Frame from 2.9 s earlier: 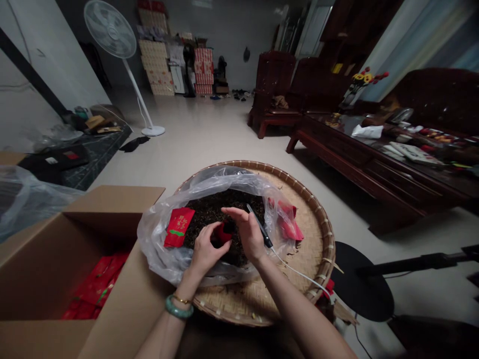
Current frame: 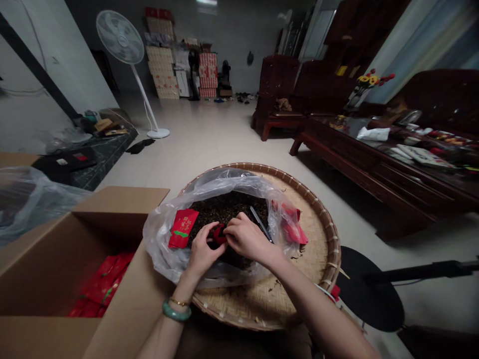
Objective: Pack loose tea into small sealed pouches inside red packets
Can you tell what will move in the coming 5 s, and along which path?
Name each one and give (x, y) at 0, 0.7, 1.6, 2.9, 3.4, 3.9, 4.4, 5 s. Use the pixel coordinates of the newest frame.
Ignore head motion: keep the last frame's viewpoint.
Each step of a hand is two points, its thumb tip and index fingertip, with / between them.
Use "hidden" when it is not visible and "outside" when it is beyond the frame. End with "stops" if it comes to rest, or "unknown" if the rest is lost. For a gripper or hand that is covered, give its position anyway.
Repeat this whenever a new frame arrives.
red tea packet with green stripe: (218, 235) (220, 236) (218, 235) (221, 235) (220, 234) (220, 237) (221, 237) (232, 237)
left hand: (223, 241)/(220, 224) (225, 241)/(221, 225) (224, 242)/(212, 215) (217, 243)/(223, 239) (215, 245)/(221, 244) (211, 251)/(220, 254) (217, 240)/(220, 229) (233, 253)/(232, 248)
right hand: (228, 237)/(225, 239) (229, 229)/(220, 227) (226, 233)/(214, 221) (225, 243)/(223, 241) (224, 246)/(222, 244) (227, 244)/(226, 243) (231, 237)/(231, 238) (237, 224)/(241, 229)

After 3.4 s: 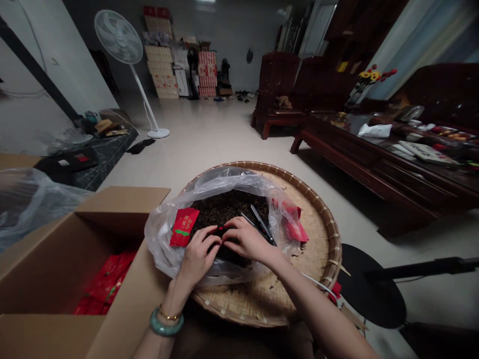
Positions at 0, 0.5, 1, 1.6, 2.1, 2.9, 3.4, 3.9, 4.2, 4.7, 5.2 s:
red tea packet with green stripe: (221, 232) (221, 236) (221, 235) (233, 235) (233, 237) (232, 246) (231, 247) (230, 248) (231, 248) (231, 249) (230, 244)
black handheld heat sealer: (261, 226) (261, 226) (261, 226) (261, 226) (261, 226) (261, 226) (261, 226) (261, 226) (261, 226) (261, 226) (255, 218)
left hand: (216, 243)/(221, 243) (212, 249)/(221, 252) (218, 238)/(220, 227) (234, 251)/(233, 246) (233, 252)/(234, 246) (232, 239)/(233, 237) (233, 232)/(235, 239) (244, 245)/(240, 241) (244, 250)/(241, 243) (236, 240)/(240, 243) (240, 241)/(237, 236)
right hand: (225, 244)/(223, 242) (228, 242)/(226, 241) (232, 235)/(232, 236) (237, 222)/(241, 227) (239, 242)/(238, 232) (235, 240)/(231, 233) (237, 228)/(238, 230) (232, 231)/(232, 232) (234, 229)/(235, 231) (235, 230)/(236, 232) (250, 223)/(255, 209)

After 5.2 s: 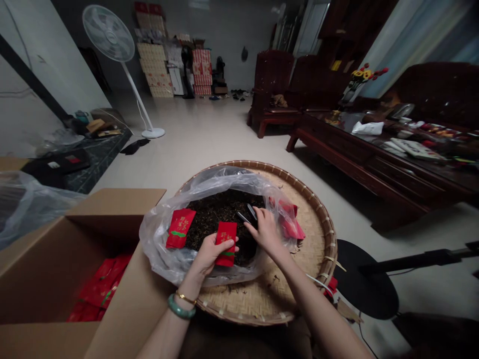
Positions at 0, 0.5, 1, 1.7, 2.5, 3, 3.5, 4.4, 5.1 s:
red tea packet with green stripe: (226, 244) (224, 244) (227, 246) (229, 239) (229, 238) (230, 239) (205, 231) hidden hidden
red tea packet with green stripe: (180, 228) (180, 228) (180, 228) (180, 228) (180, 228) (180, 228) (180, 228) (183, 224) (216, 239)
black handheld heat sealer: (251, 217) (249, 215) (240, 231) (246, 221) (245, 220) (243, 217) (246, 225) (251, 213) (259, 227)
left hand: (236, 241)/(233, 236) (233, 243)/(231, 236) (237, 247)/(234, 239) (240, 250)/(236, 243) (239, 250)/(235, 244) (240, 253)/(235, 247) (215, 238)/(216, 229) (183, 224)/(179, 219) (219, 233)/(217, 228)
right hand: (247, 223)/(251, 208) (252, 224)/(254, 211) (245, 241)/(239, 226) (248, 230)/(244, 217) (247, 229)/(243, 218) (236, 220)/(235, 217) (256, 204)/(243, 209) (257, 224)/(258, 207) (227, 230)/(222, 214)

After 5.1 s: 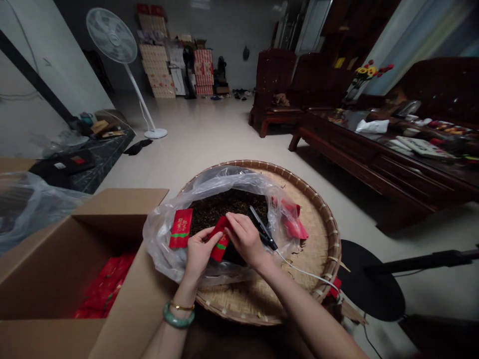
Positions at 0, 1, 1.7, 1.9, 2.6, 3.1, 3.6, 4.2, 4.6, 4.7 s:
red tea packet with green stripe: (219, 238) (221, 235) (222, 237) (222, 236) (222, 236) (216, 233) (216, 234) (211, 231) (214, 231) (215, 232)
left hand: (222, 233)/(220, 227) (222, 238)/(220, 232) (211, 229)/(219, 224) (211, 229)/(218, 224) (226, 241)/(225, 227) (221, 238)/(216, 224) (220, 238)/(214, 226) (217, 236)/(208, 224) (220, 237)/(212, 225) (220, 237)/(213, 225)
right hand: (230, 229)/(225, 214) (234, 229)/(232, 231) (232, 234)/(223, 235) (236, 226)/(224, 232) (245, 217)/(231, 225) (230, 246)/(223, 244) (233, 248)/(227, 246) (235, 235)/(235, 227) (244, 220)/(237, 222) (243, 222)/(237, 221)

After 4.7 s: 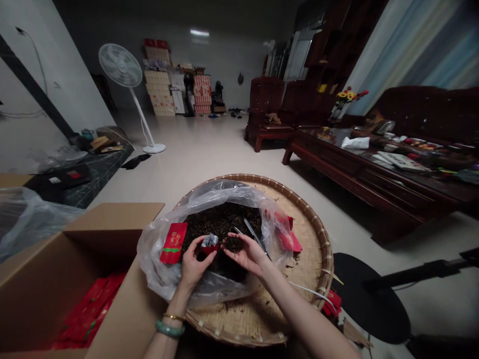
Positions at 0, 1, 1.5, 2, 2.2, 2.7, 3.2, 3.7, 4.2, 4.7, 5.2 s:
red tea packet with green stripe: (210, 245) (220, 246) (218, 248) (217, 247) (217, 246) (214, 248) (212, 247) (219, 246) (224, 252) (225, 253) (225, 257)
handful of dark tea leaves: (234, 243) (239, 235) (232, 241) (228, 239) (225, 239) hidden hidden hidden hidden hidden hidden
left hand: (214, 250)/(207, 238) (225, 252)/(220, 237) (225, 254)/(221, 240) (226, 253)/(218, 237) (225, 253)/(217, 238) (223, 250)/(213, 235) (222, 253)/(213, 236) (225, 259)/(224, 247) (233, 266)/(232, 261) (234, 263)/(233, 258) (237, 266)/(234, 261)
right hand: (237, 235)/(231, 234) (240, 216)/(230, 227) (223, 229)/(226, 238) (223, 232)/(224, 237) (225, 236)/(218, 235) (231, 234)/(225, 230) (217, 250)/(214, 241) (226, 245)/(221, 244) (225, 250)/(223, 249) (228, 254)/(229, 254) (229, 255)/(240, 253)

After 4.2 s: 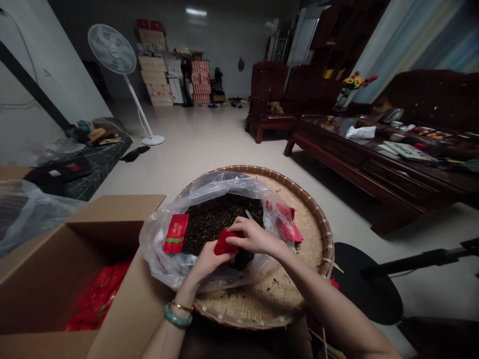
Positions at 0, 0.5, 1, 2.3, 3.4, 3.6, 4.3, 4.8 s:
left hand: (235, 255)/(234, 251) (236, 253)/(235, 248) (239, 256)/(236, 250) (231, 253)/(229, 252) (230, 252)/(229, 243) (230, 252)/(228, 246) (230, 254)/(229, 244) (221, 236)/(224, 245)
right hand: (227, 241)/(225, 240) (230, 245)/(230, 244) (231, 245)/(242, 243) (232, 245)/(233, 246) (227, 237)/(219, 236) (226, 239)/(227, 239) (226, 248)/(223, 238) (225, 242)/(228, 243)

